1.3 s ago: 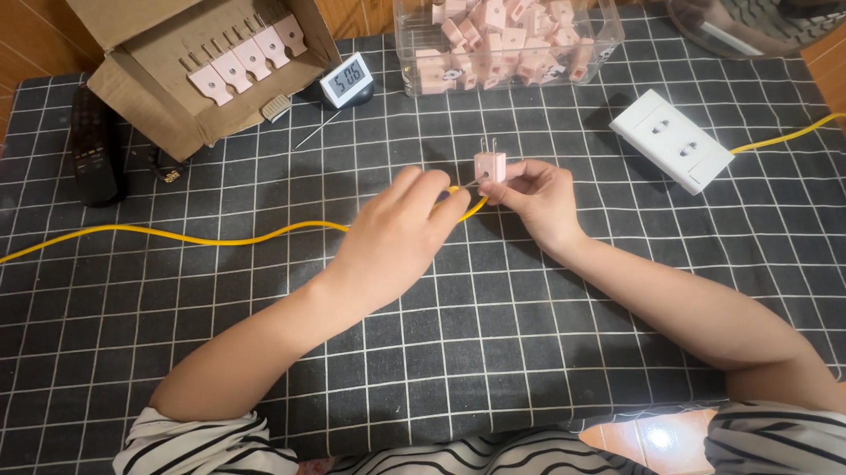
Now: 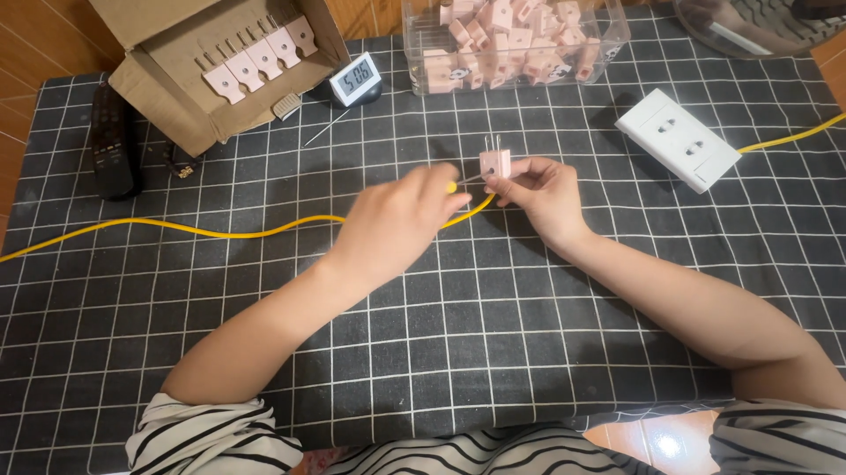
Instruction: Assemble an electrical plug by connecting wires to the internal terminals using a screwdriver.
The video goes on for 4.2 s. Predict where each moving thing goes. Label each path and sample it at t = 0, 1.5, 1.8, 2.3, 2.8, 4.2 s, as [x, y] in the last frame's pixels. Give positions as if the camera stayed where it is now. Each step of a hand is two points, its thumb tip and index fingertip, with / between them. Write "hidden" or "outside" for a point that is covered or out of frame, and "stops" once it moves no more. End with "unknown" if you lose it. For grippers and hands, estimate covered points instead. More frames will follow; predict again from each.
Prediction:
pink plug with yellow cord: [496, 164] [527, 142] [521, 156] [514, 158] [526, 160] [475, 217]
yellow-handled screwdriver: [452, 186] [455, 193] [463, 189] [422, 157] [398, 168] [398, 168]
white power socket block: [678, 139] [678, 139] [678, 139] [678, 139] [678, 139] [644, 148]
left hand: [464, 197]/[450, 181] [453, 186]/[481, 187] [450, 203]/[461, 190] [421, 168]/[427, 153] [518, 315]/[533, 305] [476, 230]/[476, 204]
right hand: [481, 180]/[491, 174] [523, 155]/[541, 146] [512, 176]/[531, 165] [506, 173]/[514, 160] [539, 151]/[507, 137] [632, 182]/[660, 124]

